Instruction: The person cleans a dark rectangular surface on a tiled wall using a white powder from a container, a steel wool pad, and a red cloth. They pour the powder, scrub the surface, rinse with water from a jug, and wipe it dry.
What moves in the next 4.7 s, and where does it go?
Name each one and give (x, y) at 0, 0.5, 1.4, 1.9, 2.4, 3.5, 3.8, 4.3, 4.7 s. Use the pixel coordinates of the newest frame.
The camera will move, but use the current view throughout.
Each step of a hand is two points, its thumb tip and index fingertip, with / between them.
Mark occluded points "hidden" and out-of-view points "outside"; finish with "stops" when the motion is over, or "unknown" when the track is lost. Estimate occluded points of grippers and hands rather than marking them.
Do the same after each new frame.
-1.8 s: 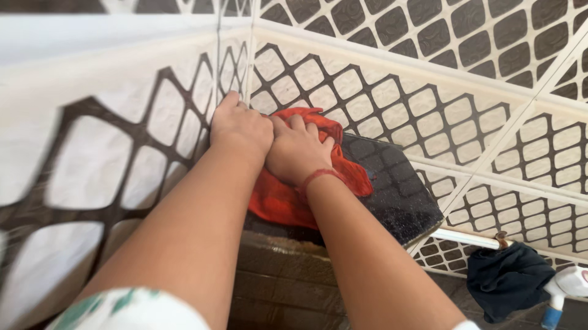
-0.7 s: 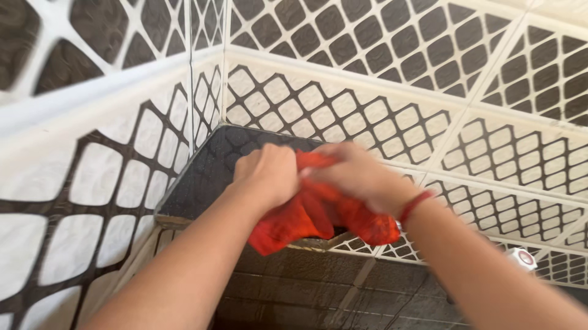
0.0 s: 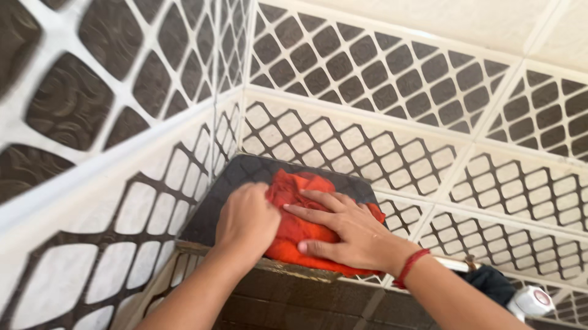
red cloth: (308, 220) (335, 90) (262, 104) (249, 114) (205, 160) (363, 237) outside outside outside
left hand: (270, 196)/(267, 188) (294, 117)/(316, 62) (242, 110)/(245, 82) (230, 133)/(233, 117) (193, 173)/(192, 157) (365, 256)/(369, 231) (404, 324)/(409, 296) outside outside
right hand: (303, 242)/(292, 205) (315, 98)/(321, 68) (259, 132)/(240, 104) (210, 155)/(225, 120) (208, 187)/(208, 159) (384, 265)/(370, 227) outside/(439, 316) outside outside

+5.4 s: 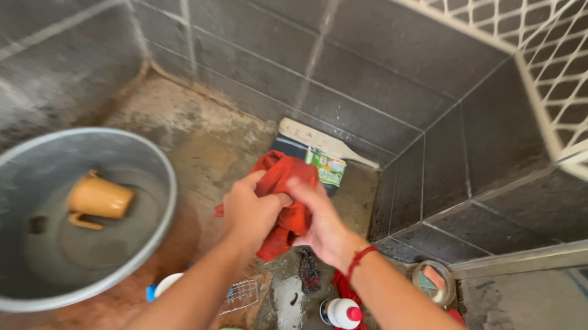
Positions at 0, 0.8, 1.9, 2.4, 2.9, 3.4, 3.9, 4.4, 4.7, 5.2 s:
red cloth: (283, 200) (285, 214) (295, 216) stops
white plastic jar: (169, 285) hidden (176, 312) (172, 307) (199, 286) (200, 281) (206, 287) (208, 287) (206, 283) (188, 270)
blue round lid: (152, 293) (152, 293) (152, 293) (151, 295) (181, 260) (198, 249) (203, 246) (205, 249) (204, 248) (212, 242)
left hand: (286, 198)/(280, 182) (276, 239)/(284, 228) (163, 297)/(176, 263) (161, 320)/(150, 274) (199, 293)/(164, 267) (206, 280)/(188, 269) (210, 280)/(192, 270) (208, 266)/(201, 246) (216, 273)/(201, 246) (221, 267)/(215, 244)
right hand: (295, 182)/(294, 172) (286, 230)/(289, 218) (185, 324)/(174, 279) (174, 320)/(175, 273) (198, 291)/(204, 245) (212, 275)/(209, 247) (213, 254)/(211, 252) (210, 255)/(209, 257) (211, 250)/(210, 250) (222, 236)/(219, 236)

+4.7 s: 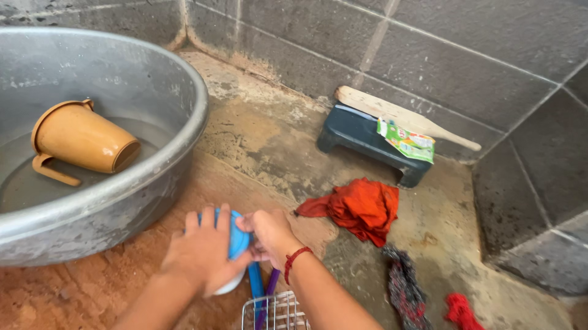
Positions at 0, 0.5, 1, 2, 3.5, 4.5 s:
white plastic jar: (228, 273) (196, 249) (204, 254) (221, 265) (229, 242) (226, 239)
blue round lid: (225, 234) (235, 219) (221, 220) (211, 221) (200, 206) (193, 217)
steel wool pad: (405, 289) (405, 289) (405, 289) (412, 276) (246, 225) (222, 207)
left hand: (248, 256)/(224, 206) (257, 246)/(248, 207) (242, 240)/(237, 205) (232, 246)/(212, 198) (233, 194)/(188, 200) (212, 204)/(168, 217)
right hand: (240, 221)/(238, 224) (258, 209)/(252, 211) (258, 207)/(256, 227) (360, 264)/(372, 238) (244, 202)/(240, 201) (224, 186)/(213, 193)

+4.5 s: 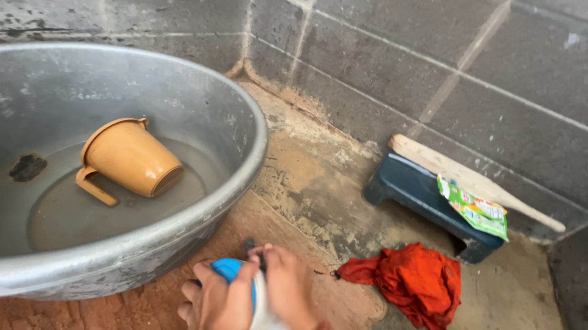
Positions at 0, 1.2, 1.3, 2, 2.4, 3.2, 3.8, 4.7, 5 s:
white plastic jar: (261, 307) (282, 298) (285, 299) (244, 273) (253, 291) (276, 309) (294, 311) (286, 309) (297, 308)
blue round lid: (231, 279) (244, 262) (245, 263) (224, 258) (228, 273) (245, 294) (267, 296) (251, 284) (236, 303)
steel wool pad: (255, 255) (297, 261) (305, 273) (265, 273) (263, 275) (297, 293) (308, 299) (301, 286) (255, 266)
left hand: (252, 262)/(200, 266) (277, 254)/(223, 254) (278, 251)/(224, 251) (239, 232)/(190, 251) (247, 237)/(188, 255) (280, 299)/(237, 250) outside/(286, 260) (288, 271)/(268, 251) (249, 264)/(239, 260)
right hand: (270, 243)/(255, 247) (309, 267)/(297, 258) (312, 274)/(301, 263) (263, 278)/(280, 262) (269, 239)/(260, 233) (296, 254)/(292, 255) (309, 275)/(306, 258) (310, 263)/(292, 260) (259, 278)/(255, 270)

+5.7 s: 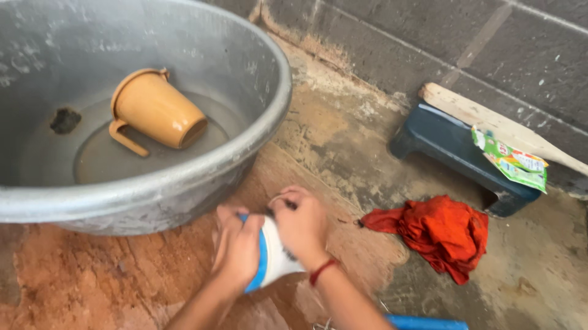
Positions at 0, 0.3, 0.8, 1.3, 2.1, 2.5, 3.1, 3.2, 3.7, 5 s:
white plastic jar: (278, 253) (314, 239) (324, 265) (267, 271) (252, 232) (246, 216) (254, 213) (266, 211) (306, 226) (326, 266)
blue round lid: (254, 253) (260, 248) (310, 242) (261, 234) (277, 215) (270, 187) (267, 175) (280, 173) (312, 194) (390, 278)
steel wool pad: (288, 225) (287, 202) (385, 249) (398, 253) stops
orange plastic jug: (158, 110) (158, 110) (158, 110) (158, 110) (157, 109) (160, 108) (156, 81) (161, 48) (232, 31) (419, 195)
left hand: (264, 207)/(244, 202) (264, 201)/(246, 200) (335, 261)/(301, 198) (211, 98)/(210, 88) (164, 119)/(149, 75) (170, 97)/(142, 100) (195, 82)/(161, 67) (201, 70)/(177, 51) (280, 83)/(277, 49) (413, 142)/(377, 119)
right hand: (279, 196)/(278, 199) (277, 212)/(276, 204) (372, 227)/(376, 218) (246, 253)/(273, 202) (279, 217)/(275, 193) (248, 210)/(274, 170) (245, 203)/(275, 168) (258, 204)/(281, 164) (294, 185)/(310, 171) (485, 114)/(416, 114)

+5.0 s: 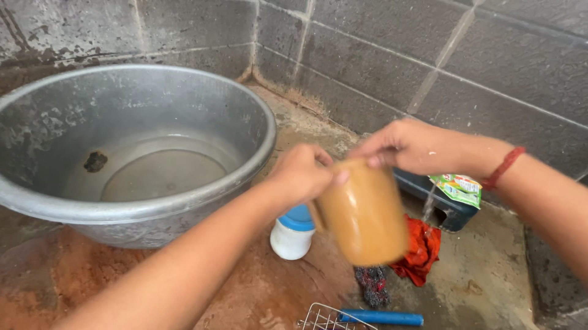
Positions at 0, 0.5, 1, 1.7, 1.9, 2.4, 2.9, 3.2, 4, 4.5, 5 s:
white plastic jar: (291, 238) (291, 238) (291, 238) (291, 238) (291, 238) (289, 239) (307, 220) (298, 200) stops
blue round lid: (298, 216) (298, 216) (298, 216) (298, 216) (298, 216) (295, 209) (311, 195) (301, 179) stops
orange plastic jug: (361, 211) (385, 207) (380, 193) (142, 101) (120, 159) (140, 170) stops
white bottle with red cap: hidden hidden hidden hidden hidden hidden hidden hidden outside (416, 302) (281, 255)
left hand: (344, 177)/(327, 164) (329, 201)/(332, 208) (322, 190)/(338, 167) (228, 125)/(196, 115) (206, 161)/(169, 129) (275, 229)/(294, 183) (302, 234)/(302, 187) (304, 225)/(307, 182) (404, 268)/(397, 216) (369, 273)/(375, 224) (282, 259)/(269, 228)
right hand: (370, 162)/(339, 162) (336, 178)/(317, 201) (372, 160)/(341, 172) (336, 234)/(330, 210) (321, 251)/(319, 211) (292, 240)/(321, 190) (302, 218)/(335, 186) (339, 220)/(339, 203) outside (468, 328)/(433, 284) (290, 257)/(272, 220)

